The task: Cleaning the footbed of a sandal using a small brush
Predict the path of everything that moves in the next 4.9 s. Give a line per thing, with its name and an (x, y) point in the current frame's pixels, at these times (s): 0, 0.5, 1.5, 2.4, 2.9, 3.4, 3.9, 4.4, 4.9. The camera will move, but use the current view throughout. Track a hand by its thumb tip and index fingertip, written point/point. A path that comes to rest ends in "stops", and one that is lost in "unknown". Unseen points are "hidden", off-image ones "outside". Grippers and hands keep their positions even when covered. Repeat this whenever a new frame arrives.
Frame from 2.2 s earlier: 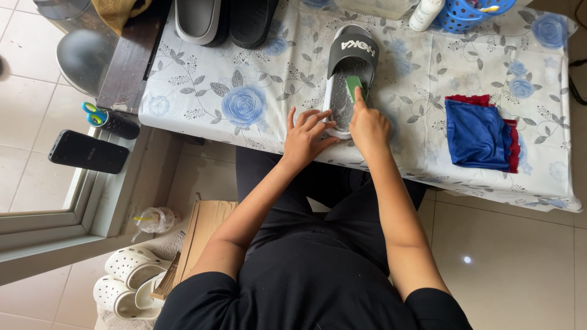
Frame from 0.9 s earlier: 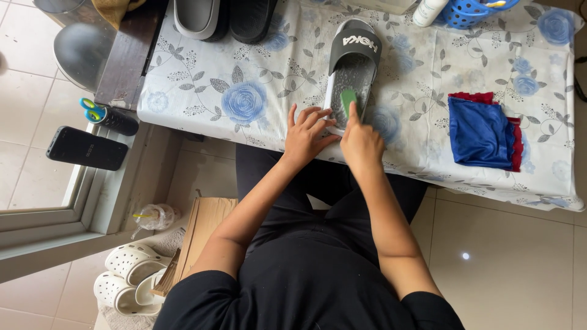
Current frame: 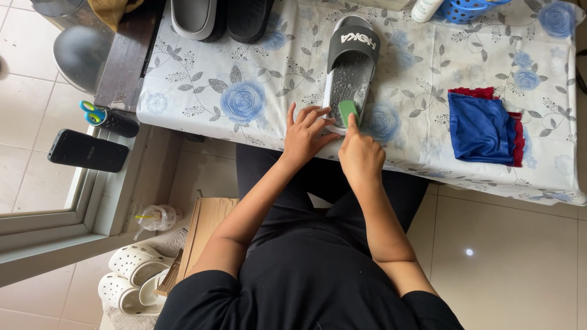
small green brush: (349, 113) (344, 113) (339, 111) (348, 96) (356, 78) (357, 72) (352, 69) (362, 71) (363, 82)
right hand: (348, 135)/(350, 116) (345, 135)/(344, 115) (339, 135)/(340, 114) (348, 119)/(347, 99) (355, 99)/(356, 80) (354, 95)/(353, 79) (351, 92)/(351, 72) (358, 97)/(362, 75) (358, 105)/(365, 84)

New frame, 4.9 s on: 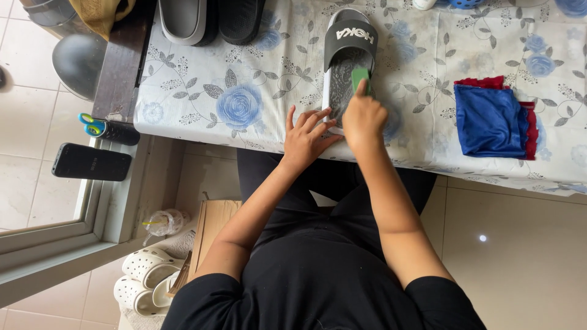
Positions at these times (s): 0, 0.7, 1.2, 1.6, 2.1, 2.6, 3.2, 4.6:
small green brush: (361, 81) (362, 66) (359, 69) (350, 84) (348, 90) (336, 77) (341, 67) (343, 64)
right hand: (358, 105)/(364, 82) (354, 99)/(367, 68) (356, 100)/(361, 73) (351, 113)/(350, 88) (346, 119)/(350, 93) (333, 111)/(338, 81) (343, 93)/(342, 68) (341, 92)/(341, 67)

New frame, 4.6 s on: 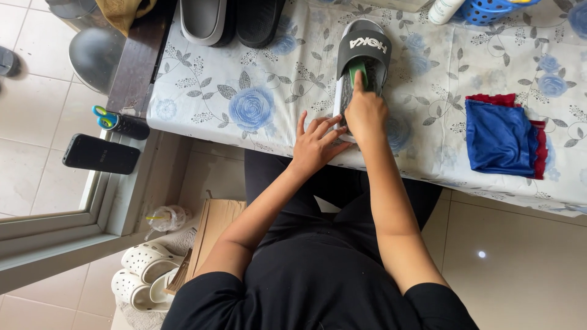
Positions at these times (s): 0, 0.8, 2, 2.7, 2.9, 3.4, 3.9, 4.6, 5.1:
small green brush: (358, 73) (375, 93) (358, 83) (354, 75) (355, 75) (354, 80) (354, 86) (370, 87) (361, 73)
grey and white HOKA slide sandal: (361, 80) (364, 84) (363, 82) (365, 73) (363, 73) (362, 70) stops
left hand: (348, 141)/(344, 130) (344, 132)/(343, 125) (363, 70)/(354, 35) (360, 63)/(346, 31) (358, 62)/(345, 31) (359, 59)/(347, 30) stops
right hand: (354, 101)/(355, 76) (363, 121)/(373, 97) (364, 104)/(361, 83) (357, 90)/(352, 77) (357, 96)/(352, 71) (351, 75)/(355, 85) (360, 114)/(358, 89) (373, 123)/(373, 95) (361, 98)/(361, 75)

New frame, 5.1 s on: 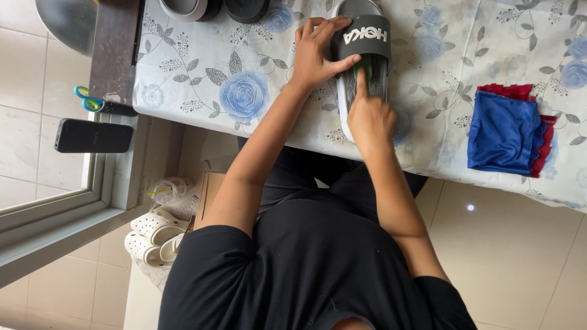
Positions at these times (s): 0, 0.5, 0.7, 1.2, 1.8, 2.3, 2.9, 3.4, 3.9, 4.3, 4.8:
small green brush: (362, 70) (373, 61) (374, 65) (371, 84) (361, 90) (378, 70) (381, 68) (379, 18) (370, 64) (376, 70) (374, 71)
left hand: (361, 58)/(350, 24) (359, 56)/(347, 22) (359, 57)/(347, 23) (357, 56)/(344, 22) (354, 56)/(352, 24) (363, 50)/(360, 17) (358, 57)/(357, 21) (356, 60)/(353, 24) stops
right hand: (359, 98)/(362, 71) (373, 87)/(374, 56) (368, 100)/(377, 64) (363, 126)/(372, 90) (355, 127)/(362, 96) (359, 102)/(379, 77) (368, 94)/(384, 63) (367, 69)/(364, 76) (360, 90)/(369, 59) (359, 100)/(377, 65) (357, 102)/(376, 71)

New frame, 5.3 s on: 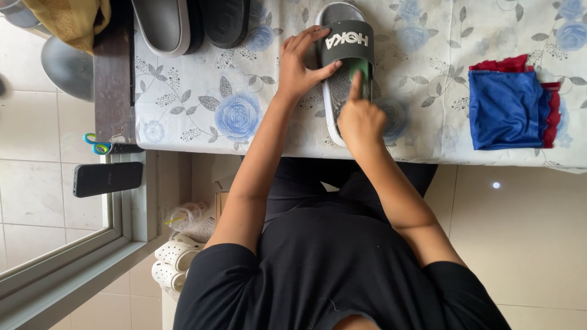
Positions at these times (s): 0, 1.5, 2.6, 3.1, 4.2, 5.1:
small green brush: (360, 72) (358, 84) (346, 97) (347, 77) (340, 109) (344, 118)
right hand: (348, 106)/(362, 70) (359, 122)/(364, 91) (346, 137)/(350, 103) (343, 118)/(349, 83) (345, 141)/(342, 116) (350, 152)/(346, 125)

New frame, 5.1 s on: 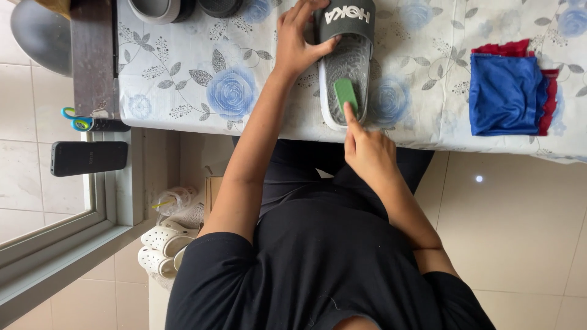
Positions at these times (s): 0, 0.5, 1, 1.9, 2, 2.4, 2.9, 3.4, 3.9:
small green brush: (346, 95) (346, 115) (348, 121) (356, 68) (352, 96) (362, 47) (349, 100) (357, 62) (352, 81)
right hand: (350, 131)/(347, 103) (356, 150)/(349, 121) (360, 155)/(352, 128) (353, 109)/(359, 76) (353, 134)/(355, 103) (352, 87)/(365, 47) (352, 134)/(354, 105) (354, 105)/(362, 74) (356, 108)/(357, 90)

